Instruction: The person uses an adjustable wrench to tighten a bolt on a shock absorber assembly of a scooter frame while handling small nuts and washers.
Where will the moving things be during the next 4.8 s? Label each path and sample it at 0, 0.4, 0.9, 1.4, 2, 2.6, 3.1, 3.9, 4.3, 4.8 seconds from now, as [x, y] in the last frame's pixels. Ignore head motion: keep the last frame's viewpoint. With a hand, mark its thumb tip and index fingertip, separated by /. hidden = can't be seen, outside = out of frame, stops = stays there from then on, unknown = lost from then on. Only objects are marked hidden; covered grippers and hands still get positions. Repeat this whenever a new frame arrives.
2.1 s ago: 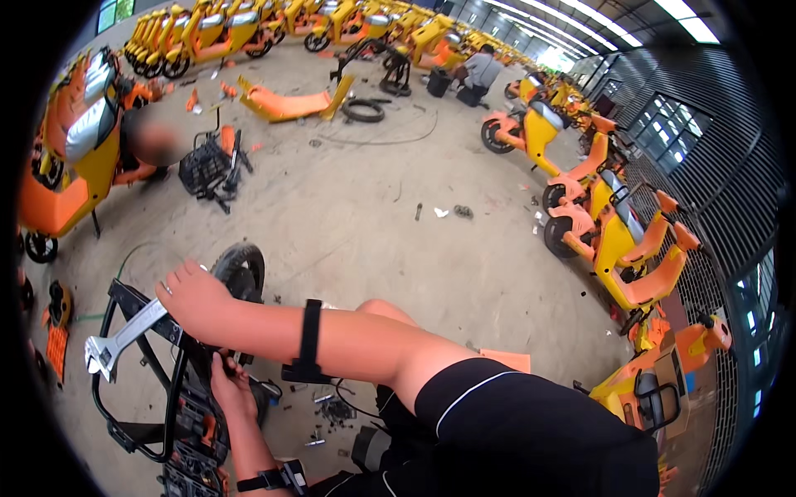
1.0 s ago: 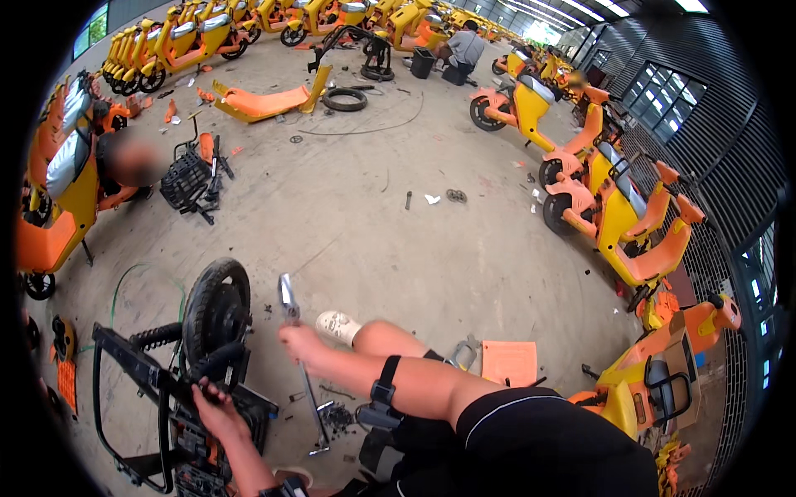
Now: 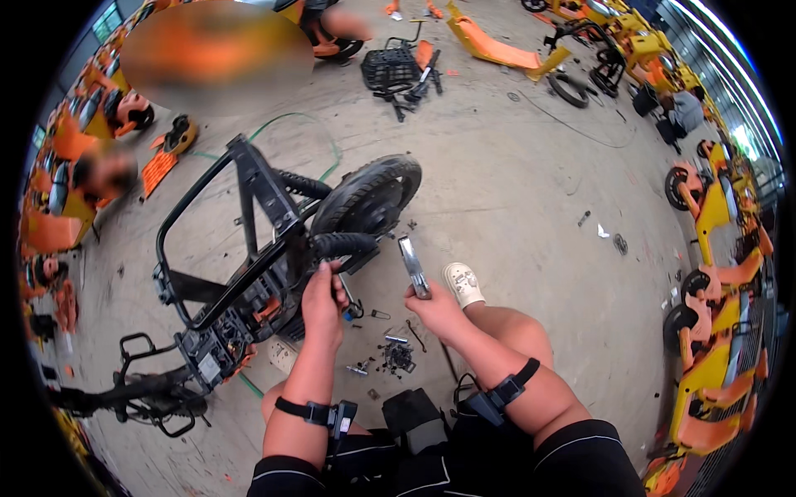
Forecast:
silver adjustable wrench: [423, 293] [410, 311] [397, 304] [396, 284] [386, 277] [391, 285] [392, 282] [377, 278] [388, 284] [380, 280]
left hand: [324, 266]/[340, 267] [318, 258]/[335, 257] [321, 256]/[338, 256] [318, 258]/[336, 255] [316, 261]/[330, 255] [312, 262]/[327, 257] [314, 264]/[322, 257] [312, 259]/[319, 250] [311, 261]/[323, 253] [311, 265]/[322, 256]
right hand: [408, 300]/[414, 299] [400, 309]/[400, 295] [402, 305]/[388, 291] [399, 284]/[391, 270] [380, 284]/[383, 270] [386, 291]/[388, 274] [384, 289]/[384, 273] [373, 285]/[371, 275] [383, 289]/[374, 279] [375, 289]/[370, 279]

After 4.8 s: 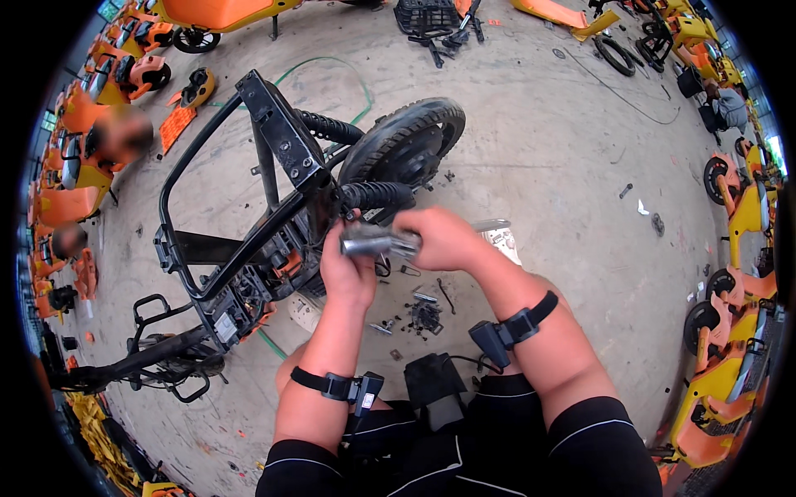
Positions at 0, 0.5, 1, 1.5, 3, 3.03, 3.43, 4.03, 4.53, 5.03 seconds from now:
silver adjustable wrench: [415, 244] [424, 245] [428, 235] [439, 233] [432, 222] [429, 224] [429, 233] [424, 234] [421, 238] [391, 252]
left hand: [336, 222]/[349, 212] [330, 219]/[342, 205] [327, 211]/[344, 206] [323, 212]/[340, 205] [339, 213]/[355, 220] [338, 215]/[354, 221] [340, 218]/[360, 220] [333, 216]/[354, 210] [323, 210]/[340, 208] [335, 200]/[352, 196]
right hand: [409, 253]/[404, 241] [426, 258]/[416, 243] [427, 245]/[421, 232] [433, 247]/[431, 235] [424, 225]/[425, 211] [422, 226]/[424, 212] [426, 235]/[423, 220] [424, 240]/[423, 222] [420, 247]/[418, 232] [384, 255]/[385, 249]

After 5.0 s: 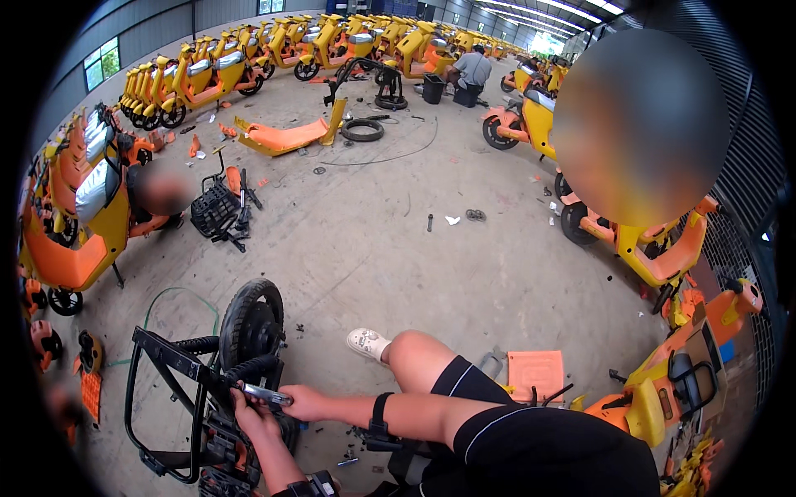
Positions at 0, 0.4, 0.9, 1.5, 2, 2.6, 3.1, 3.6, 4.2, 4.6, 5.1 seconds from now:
silver adjustable wrench: [286, 400] [288, 400] [284, 403] [286, 410] [293, 405] [295, 405] [285, 406] [287, 396] [301, 383] stops
right hand: [283, 404]/[282, 401] [283, 406]/[281, 403] [284, 410]/[283, 408] [281, 418]/[287, 415] [287, 412]/[291, 412] [286, 412]/[287, 413] [287, 409]/[286, 409] [286, 399]/[285, 396] [293, 392]/[295, 392] stops

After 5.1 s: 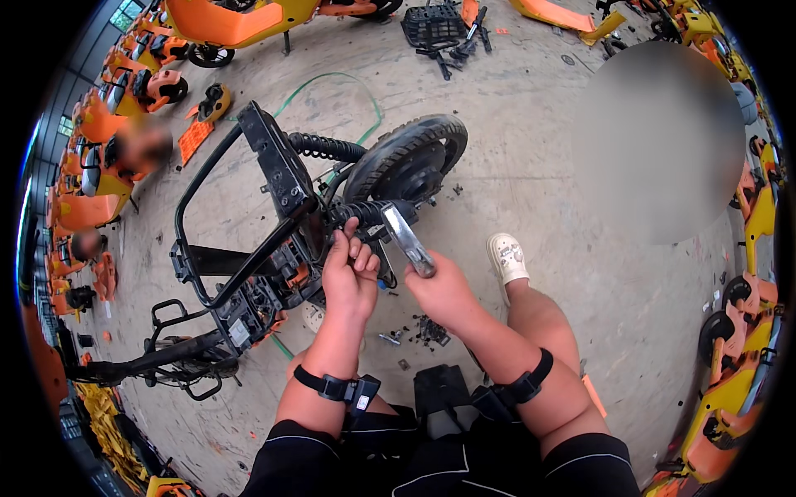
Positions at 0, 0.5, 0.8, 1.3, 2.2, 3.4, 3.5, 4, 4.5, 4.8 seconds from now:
silver adjustable wrench: [425, 268] [420, 266] [422, 266] [433, 259] [475, 332] [467, 323] [468, 325] [463, 318] [465, 308] [460, 282]
left hand: [337, 231]/[354, 222] [337, 231]/[351, 225] [338, 228]/[347, 227] [340, 226]/[345, 229] [375, 253]/[384, 252] [394, 272]/[399, 272] [390, 277]/[395, 277] unknown
right hand: [410, 271]/[415, 275] [407, 270]/[412, 274] [409, 269]/[414, 273] [417, 265]/[418, 258] [467, 336]/[470, 338] [462, 342]/[474, 335] [461, 342]/[473, 335] [458, 334]/[468, 327] [460, 319]/[471, 314] [444, 280]/[452, 280]

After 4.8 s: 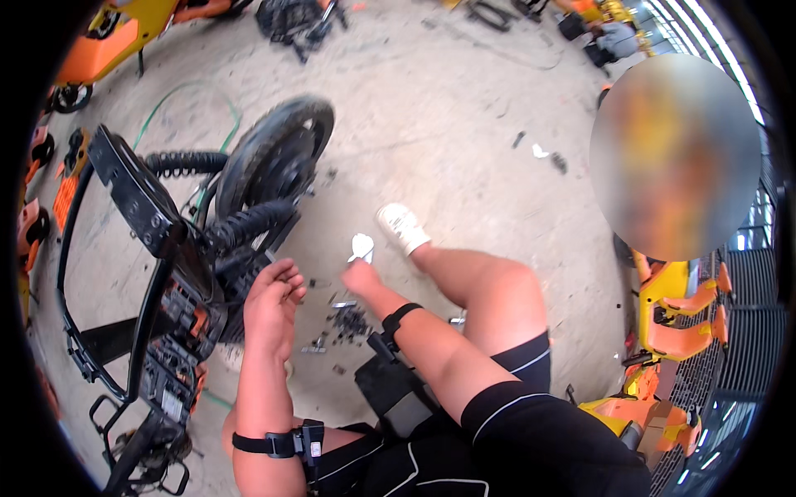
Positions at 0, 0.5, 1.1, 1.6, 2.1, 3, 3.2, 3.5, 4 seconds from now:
silver adjustable wrench: [366, 267] [370, 243] stops
small metal nut: hidden hidden hidden [286, 215] [276, 201] hidden hidden hidden hidden
left hand: [289, 280]/[292, 260] [285, 234]/[299, 233] [266, 254]/[283, 246] [249, 253]/[243, 245] [227, 253]/[231, 233] [240, 262]/[243, 250] [233, 267]/[243, 255] [229, 264]/[238, 257] [223, 265]/[235, 255]
right hand: [349, 271]/[356, 268] [323, 155]/[321, 153] [288, 267]/[276, 254] [288, 226]/[286, 208] [275, 193]/[271, 186] [205, 225]/[199, 228] [204, 231]/[197, 232] [205, 233]/[199, 235] [198, 234]/[194, 235]

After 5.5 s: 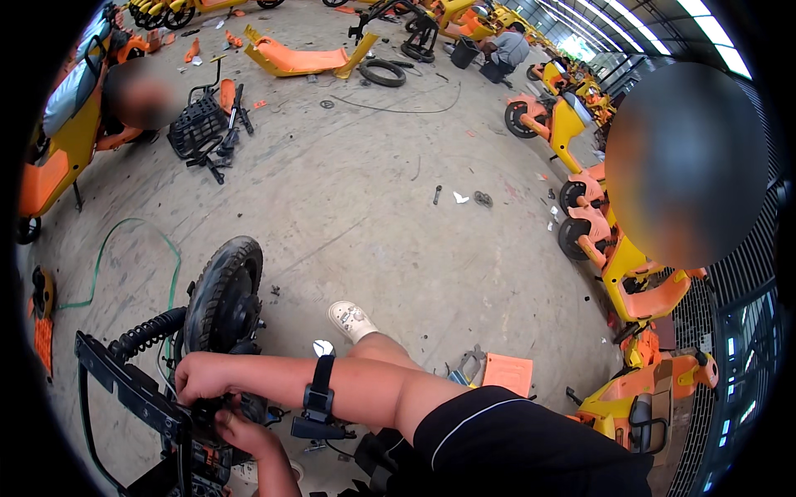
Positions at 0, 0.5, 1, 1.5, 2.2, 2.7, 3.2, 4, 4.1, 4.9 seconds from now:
right hand: [186, 404]/[185, 400] [187, 403]/[184, 402] [186, 407]/[184, 401] [187, 401]/[183, 401] [185, 402]/[181, 401] [184, 405]/[181, 401] [188, 403]/[184, 399] [187, 394]/[188, 397] [186, 394]/[188, 397] [181, 388]/[187, 398]

